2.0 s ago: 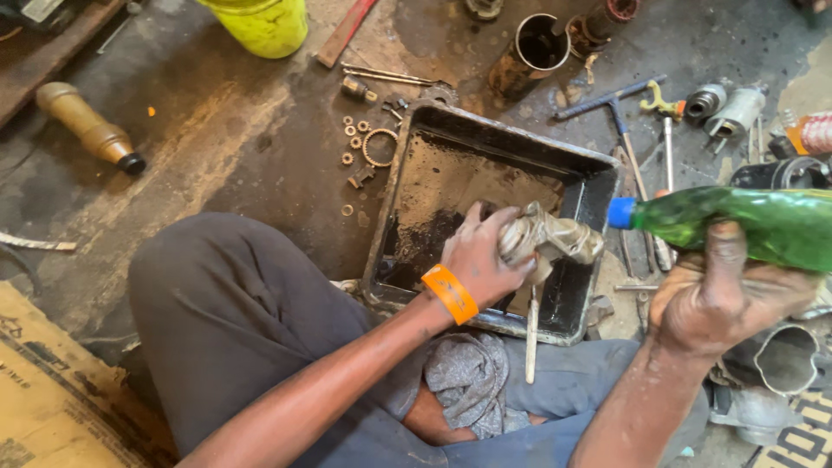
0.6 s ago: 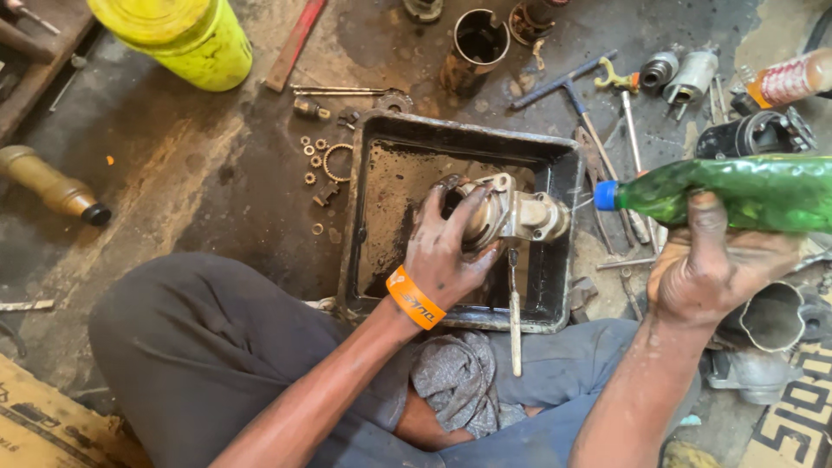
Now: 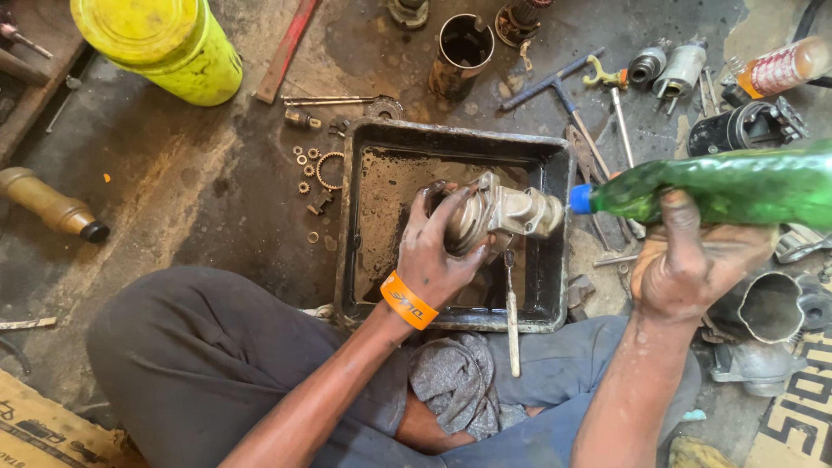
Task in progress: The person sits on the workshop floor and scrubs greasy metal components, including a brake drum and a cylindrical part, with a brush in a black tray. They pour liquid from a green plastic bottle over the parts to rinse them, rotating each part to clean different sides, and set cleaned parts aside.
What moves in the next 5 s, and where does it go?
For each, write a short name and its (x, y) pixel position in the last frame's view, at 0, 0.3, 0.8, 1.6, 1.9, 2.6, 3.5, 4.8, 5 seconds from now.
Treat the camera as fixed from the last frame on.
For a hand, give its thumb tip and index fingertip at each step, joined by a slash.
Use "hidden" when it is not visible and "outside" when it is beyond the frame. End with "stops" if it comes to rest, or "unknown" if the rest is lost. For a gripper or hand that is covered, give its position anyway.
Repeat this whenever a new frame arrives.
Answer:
green plastic bottle with blue cap: (722, 189) (723, 183) (711, 174) (766, 243) (723, 272) (691, 236) (737, 236) (666, 220) (652, 218)
silver cast metal housing: (495, 216) (493, 214) (502, 232) (534, 243) (517, 227) (514, 226) (504, 218) stops
left hand: (485, 240)/(466, 187) (486, 238)/(465, 187) (481, 227)/(474, 208) (510, 217)/(528, 230) (485, 190)/(546, 223) (488, 187)/(529, 209) (475, 188)/(519, 208) stops
right hand: (677, 188)/(730, 168) (675, 190)/(733, 170) (659, 187)/(723, 155) (730, 258)/(795, 200) (661, 263)/(733, 229) (631, 236)/(698, 203) (664, 232)/(735, 201) (612, 223)/(658, 191) (609, 218)/(650, 189)

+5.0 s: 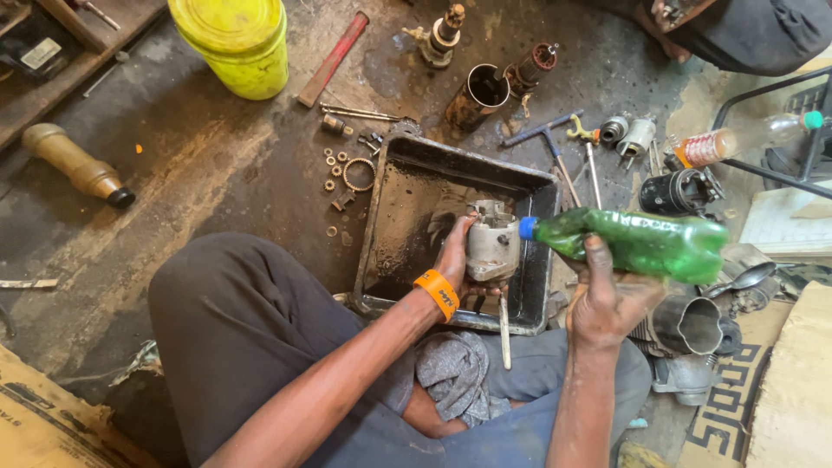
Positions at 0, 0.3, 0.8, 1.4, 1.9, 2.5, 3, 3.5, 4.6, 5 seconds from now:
green plastic bottle with blue cap: (627, 242) (628, 242) (652, 259) (665, 247) (667, 235) (648, 244) (633, 248) (610, 256) (623, 257) (647, 258)
silver cast metal housing: (491, 244) (490, 242) (485, 232) (496, 240) (509, 251) (498, 238) (440, 244) (445, 264) (441, 261) (458, 246)
left hand: (468, 213)/(504, 236) (467, 212)/(496, 229) (459, 211)/(478, 220) (458, 214)/(503, 234) (473, 219)/(510, 235) (494, 244)/(474, 222) (428, 205)/(436, 219) (436, 226)/(454, 262) (429, 221)/(454, 259) (451, 263)/(443, 211)
right hand: (595, 239)/(625, 221) (594, 241)/(629, 221) (610, 256)/(658, 235) (623, 241)/(671, 229) (626, 235)/(670, 217) (618, 240)/(635, 223) (612, 249)/(624, 230) (583, 251)/(612, 233) (594, 257)/(614, 241) (627, 257)/(642, 236)

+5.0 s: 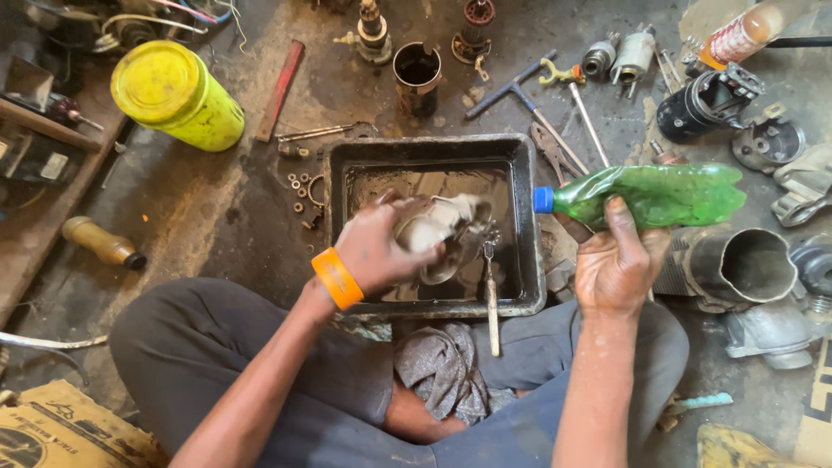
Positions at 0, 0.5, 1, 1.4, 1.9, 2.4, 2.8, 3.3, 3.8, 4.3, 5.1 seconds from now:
green plastic bottle with blue cap: (642, 196) (597, 206) (602, 205) (598, 207) (581, 208) (581, 199) (568, 199) (587, 197) (594, 200) (625, 200) (611, 198)
silver cast metal housing: (439, 234) (424, 221) (447, 238) (456, 243) (463, 244) (475, 250) (472, 248) (472, 248) (475, 247) (475, 253) (478, 257)
left hand: (432, 253)/(419, 202) (419, 269)/(436, 234) (416, 271)/(454, 249) (438, 270)/(469, 260) (447, 272)/(478, 263) (453, 290)/(485, 273) (454, 284)/(485, 271) (452, 278)/(483, 267) (448, 286)/(480, 258) (459, 289)/(451, 224) (443, 242)/(465, 250)
right hand: (615, 201)/(632, 171) (566, 215)/(583, 196) (564, 211)/(578, 191) (555, 219)/(571, 196) (545, 218)/(561, 197) (546, 208)/(561, 186) (539, 209)/(555, 186) (551, 205)/(563, 185) (561, 207)/(588, 179) (581, 209)/(642, 170) (567, 200)/(609, 173)

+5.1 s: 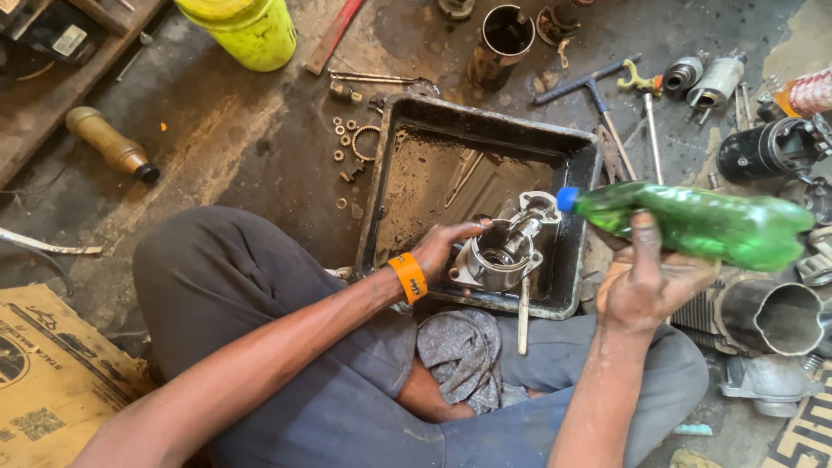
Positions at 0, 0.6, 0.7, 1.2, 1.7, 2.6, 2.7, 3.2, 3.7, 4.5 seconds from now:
green plastic bottle with blue cap: (686, 224) (672, 216) (673, 213) (678, 219) (676, 220) (667, 213) (672, 217) (652, 215) (688, 214) (687, 216)
silver cast metal housing: (506, 247) (510, 251) (510, 252) (510, 253) (514, 247) (510, 247) (509, 249) (511, 251) (507, 226) (511, 202)
left hand: (475, 224)/(491, 236) (475, 235)/(494, 229) (473, 234)/(491, 234) (486, 236)/(495, 236) (499, 243)/(494, 234) (492, 233)/(498, 236) (483, 226)/(499, 234) (481, 224)/(496, 231) (501, 257)/(474, 200) (479, 244)/(488, 215)
right hand: (640, 215)/(689, 197) (632, 212)/(679, 193) (631, 215)/(677, 197) (636, 219)/(685, 197) (640, 218)/(678, 200) (628, 215)/(663, 195) (634, 214)/(667, 197) (615, 211)/(650, 191) (668, 215)/(671, 192) (667, 218)/(673, 195)

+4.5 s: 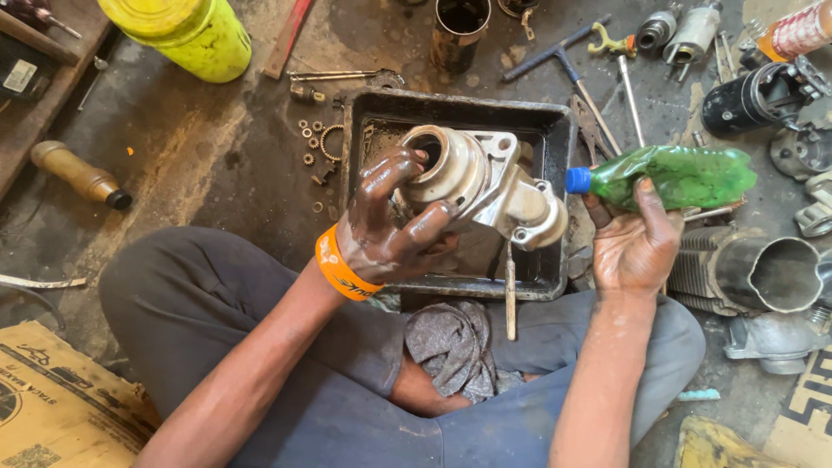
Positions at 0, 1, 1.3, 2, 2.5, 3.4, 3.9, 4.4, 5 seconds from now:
green plastic bottle with blue cap: (667, 178) (675, 127) (661, 131) (657, 129) (641, 133) (628, 136) (616, 136) (624, 139) (622, 145)
silver cast metal housing: (477, 186) (496, 198) (495, 198) (494, 195) (483, 188) (486, 183) (487, 184) (481, 174) (473, 166)
left hand: (454, 232)/(451, 203) (483, 184)/(490, 187) (477, 186)/(486, 185) (484, 187)/(476, 189) (484, 188)/(459, 174) (479, 181)/(462, 178) (478, 180)/(462, 177) (475, 175)/(453, 165) (472, 176)/(448, 148)
right hand: (646, 182)/(652, 158) (631, 142)/(680, 106) (625, 145)/(683, 109) (619, 135)/(674, 109) (604, 143)/(652, 110) (580, 152)/(610, 127) (572, 154)/(605, 118) (582, 160)/(608, 133) (582, 164)/(605, 139)

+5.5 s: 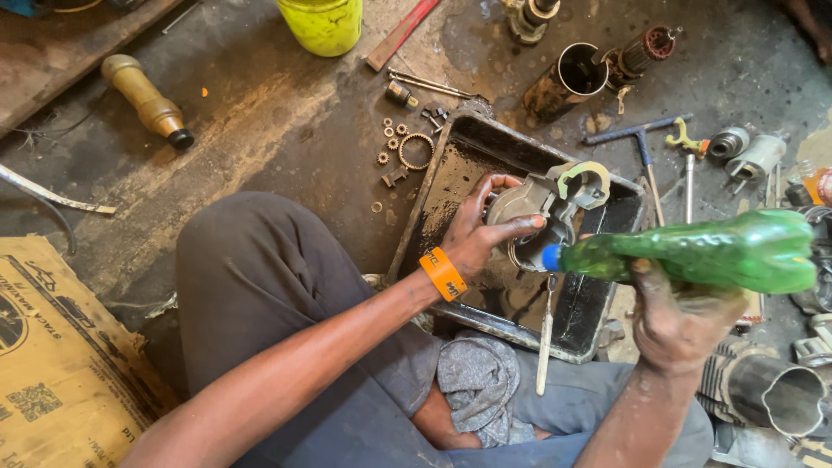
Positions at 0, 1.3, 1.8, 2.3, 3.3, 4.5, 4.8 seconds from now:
green plastic bottle with blue cap: (686, 254) (680, 247) (673, 243) (661, 243) (763, 278) (713, 278) (720, 279)
silver cast metal housing: (545, 214) (539, 231) (544, 265) (545, 258) (586, 265) stops
left hand: (538, 224)/(520, 189) (520, 210)/(538, 208) (518, 216)/(545, 222) (516, 212)/(539, 216) (551, 221)/(583, 234) (549, 223)/(572, 221) (550, 225)/(570, 227)
right hand: (645, 257)/(663, 243) (638, 250)/(661, 232) (627, 245)/(646, 228) (619, 247)/(642, 227) (718, 279)/(773, 258) (666, 273)/(728, 254) (672, 272)/(727, 261)

